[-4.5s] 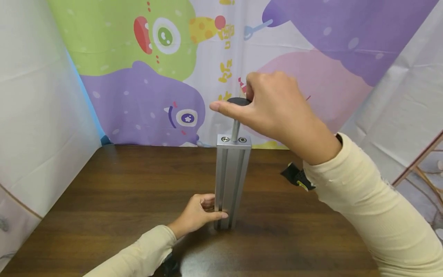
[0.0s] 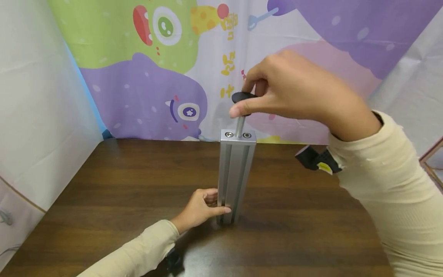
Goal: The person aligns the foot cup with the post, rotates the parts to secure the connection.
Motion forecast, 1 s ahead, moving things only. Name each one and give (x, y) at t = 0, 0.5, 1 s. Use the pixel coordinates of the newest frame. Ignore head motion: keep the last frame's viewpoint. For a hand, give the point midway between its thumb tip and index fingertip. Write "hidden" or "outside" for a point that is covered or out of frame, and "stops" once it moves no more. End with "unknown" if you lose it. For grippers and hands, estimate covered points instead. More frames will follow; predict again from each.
right hand: (236, 111) (236, 101) (232, 101)

